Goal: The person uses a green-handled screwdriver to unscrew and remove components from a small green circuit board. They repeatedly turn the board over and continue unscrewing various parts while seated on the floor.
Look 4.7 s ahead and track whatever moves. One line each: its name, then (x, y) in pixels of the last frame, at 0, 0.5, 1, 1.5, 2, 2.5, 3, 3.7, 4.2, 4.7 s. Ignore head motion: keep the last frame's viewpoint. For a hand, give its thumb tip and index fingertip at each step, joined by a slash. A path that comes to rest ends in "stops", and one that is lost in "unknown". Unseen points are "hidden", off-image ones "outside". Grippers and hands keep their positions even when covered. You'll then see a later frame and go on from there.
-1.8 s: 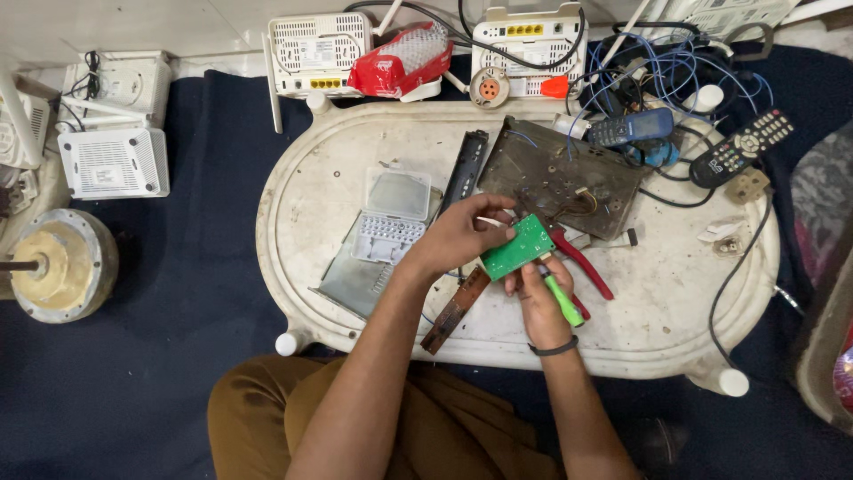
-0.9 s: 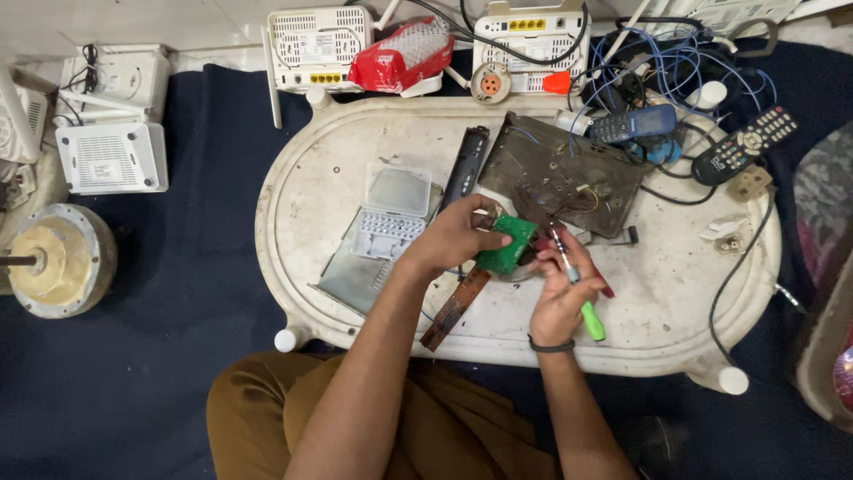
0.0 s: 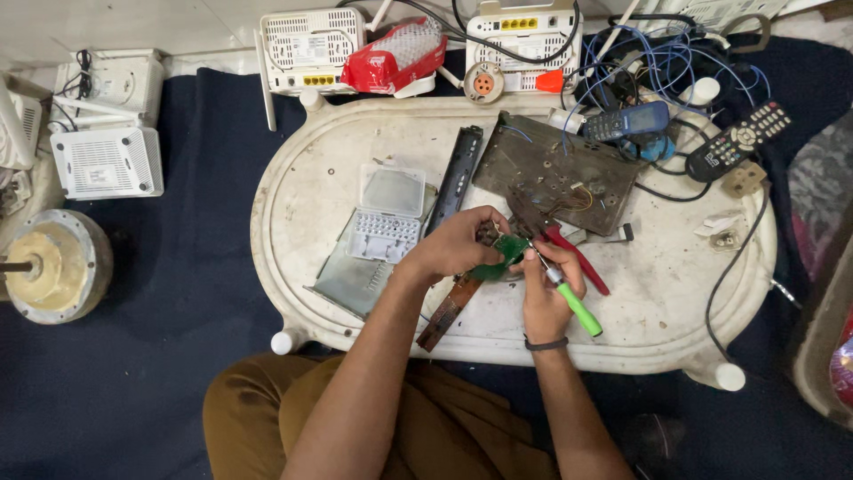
small green circuit board: (500, 255) (501, 249) (497, 252) (497, 246) (486, 242) (495, 239) (494, 222) (499, 231) (495, 230) (484, 241)
green-handled screwdriver: (562, 287) (562, 285) (543, 289) (560, 283) (563, 287) (554, 288) (558, 288) (546, 294) (532, 304) (543, 294)
left hand: (496, 261)/(505, 237) (492, 258)/(507, 236) (498, 259)/(503, 238) (501, 263)/(505, 244) (485, 243)/(492, 224) (494, 239)/(499, 207) (490, 217)/(488, 182) (483, 189)/(482, 189) (476, 188)/(508, 208) (474, 183)/(504, 216)
right hand: (530, 254)/(537, 248) (531, 255)/(531, 252) (517, 253)/(524, 244) (527, 252)/(530, 252) (530, 259)/(530, 256) (523, 260)/(527, 250) (531, 255)/(526, 241) (514, 260)/(520, 252) (496, 276)/(500, 262) (511, 270)/(517, 250)

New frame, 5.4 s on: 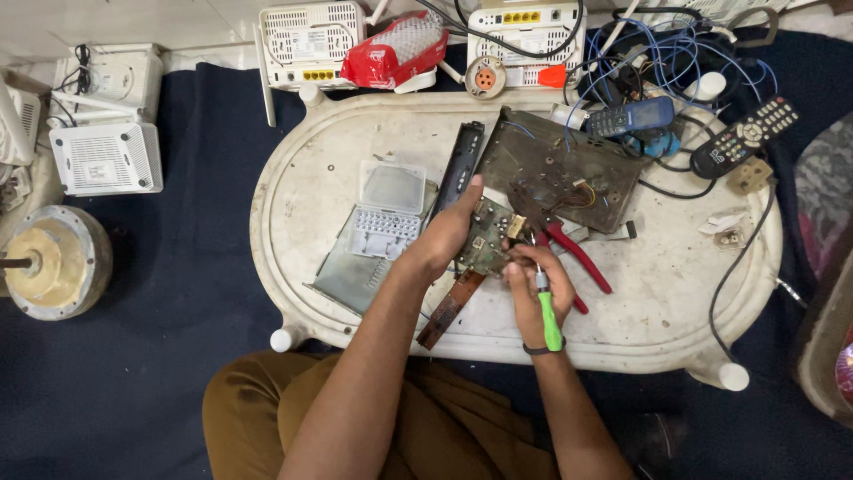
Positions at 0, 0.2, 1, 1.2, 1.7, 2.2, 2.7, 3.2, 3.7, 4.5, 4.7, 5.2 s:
left hand: (477, 178)/(509, 215) (472, 176)/(505, 215) (474, 182)/(502, 220) (480, 183)/(491, 221) (477, 182)/(503, 230) (480, 181)/(497, 216) (474, 180)/(509, 218) (468, 179)/(501, 210) (468, 179)/(506, 214) (460, 182)/(503, 213) (463, 185)/(508, 210) (467, 185)/(511, 200)
right hand: (513, 266)/(519, 250) (537, 266)/(531, 240) (509, 264)/(511, 261) (512, 261)/(513, 260) (512, 263)/(508, 263) (507, 260)/(512, 262) (513, 260)/(514, 263) (508, 258)/(509, 262) (514, 257)/(515, 260) (513, 255)/(511, 259) (515, 257)/(520, 259) (520, 254)/(517, 261)

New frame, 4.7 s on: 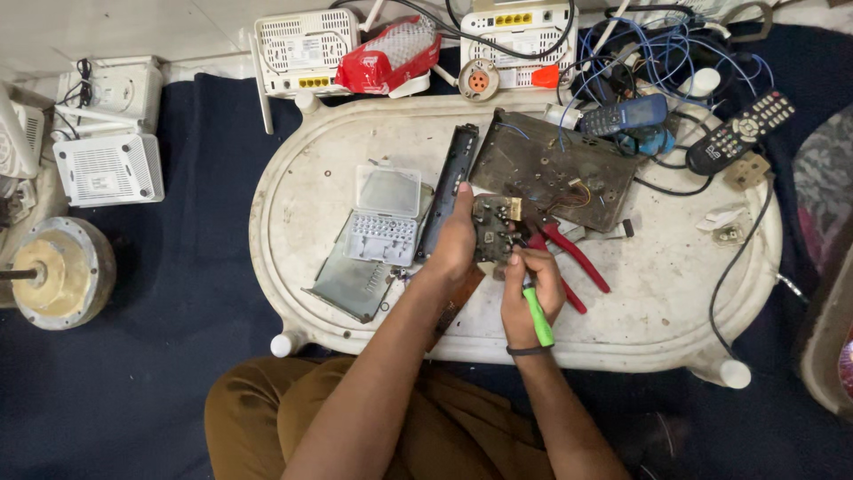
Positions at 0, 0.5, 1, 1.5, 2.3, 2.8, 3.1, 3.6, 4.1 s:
green-handled screwdriver: (530, 293) (539, 288) (541, 296) (540, 291) (541, 288) (549, 283) (543, 280) stops
left hand: (462, 187)/(508, 211) (466, 187)/(510, 201) (466, 189)/(510, 203) (466, 188)/(510, 201) (463, 187)/(509, 205) (472, 187)/(507, 203) (481, 189)/(518, 219) (463, 181)/(491, 221) (474, 186)/(486, 213)

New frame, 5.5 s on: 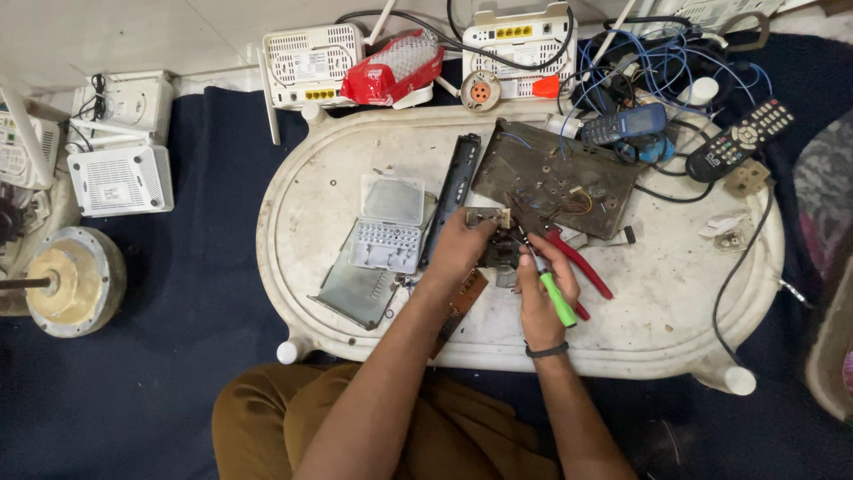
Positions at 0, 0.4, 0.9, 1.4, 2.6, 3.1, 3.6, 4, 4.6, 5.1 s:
green-handled screwdriver: (546, 277) (558, 280) (560, 284) (550, 286) (533, 277) (541, 275) (533, 263) (547, 254) stops
left hand: (493, 222)/(494, 215) (490, 216)/(496, 216) (497, 218)/(501, 233) (499, 222)/(500, 237) (485, 230)/(469, 201) (491, 227)/(488, 206) (539, 247)/(543, 239) (505, 247)/(492, 207) (498, 254)/(499, 215) (503, 227)/(502, 210)
right hand: (525, 259)/(532, 239) (543, 258)/(535, 245) (552, 269)/(537, 251) (521, 267)/(526, 254) (508, 261)/(521, 242) (516, 260)/(516, 255) (516, 264)/(511, 288) (514, 261)/(518, 255) (515, 257)/(519, 244) (518, 255)/(525, 236)

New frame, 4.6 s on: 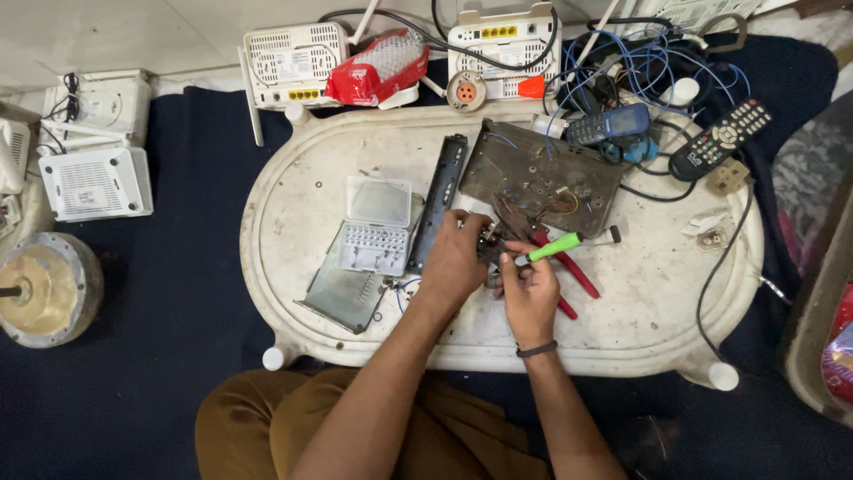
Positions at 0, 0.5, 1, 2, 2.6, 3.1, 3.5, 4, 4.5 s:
small green circuit board: (486, 243) (492, 243) (491, 250) (489, 261) stops
green-handled screwdriver: (534, 255) (537, 251) (565, 266) (556, 278) (550, 282) (547, 285) (546, 285) (546, 287) (553, 282)
left hand: (487, 256)/(487, 218) (492, 230)/(490, 213) (480, 225)/(491, 213) (492, 225)/(500, 236) (496, 230)/(497, 232) (500, 234)/(499, 230) (496, 229)/(494, 230) (492, 224)/(504, 233) (483, 221)/(503, 225)
right hand: (503, 259)/(507, 247) (507, 257)/(513, 238) (528, 257)/(535, 239) (521, 259)/(528, 249) (520, 259)/(526, 253) (520, 261)/(524, 256) (516, 263)/(519, 254) (516, 262)/(522, 253) (521, 260)/(528, 249)

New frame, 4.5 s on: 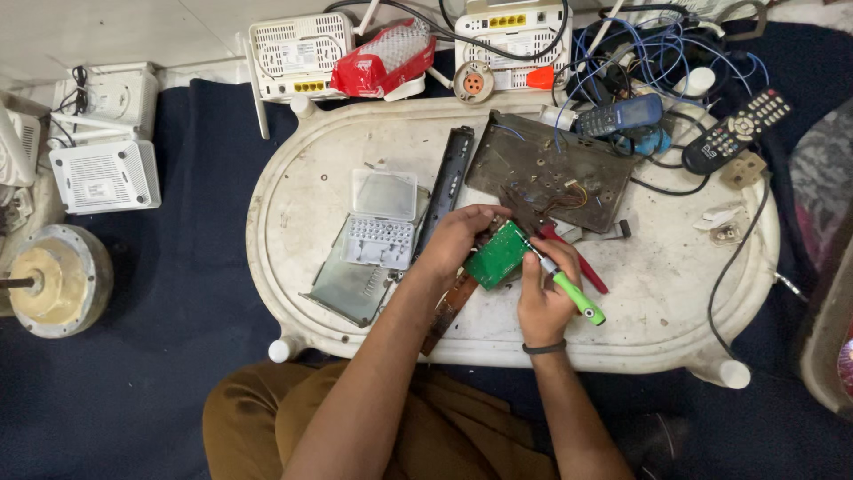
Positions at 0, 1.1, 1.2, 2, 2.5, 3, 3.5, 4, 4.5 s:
small green circuit board: (497, 253) (498, 249) (497, 249) (492, 246) (502, 252) (512, 264) (513, 264) (508, 264) (501, 266)
green-handled screwdriver: (560, 277) (568, 280) (572, 278) (574, 278) (576, 293) (568, 308) (560, 311) (568, 301) (576, 290)
left hand: (489, 213)/(509, 217) (484, 210)/(507, 210) (483, 209)/(506, 210) (482, 196)/(503, 213) (511, 236)/(507, 217) (519, 257)/(515, 231) (519, 256)/(513, 232) (515, 253)/(510, 232) (508, 259)/(508, 238)
right hand: (528, 254)/(535, 243) (536, 256)/(543, 245) (540, 255)/(547, 244) (544, 255)/(547, 241) (536, 260)/(552, 254) (536, 264)/(550, 267) (534, 264)/(546, 265) stops

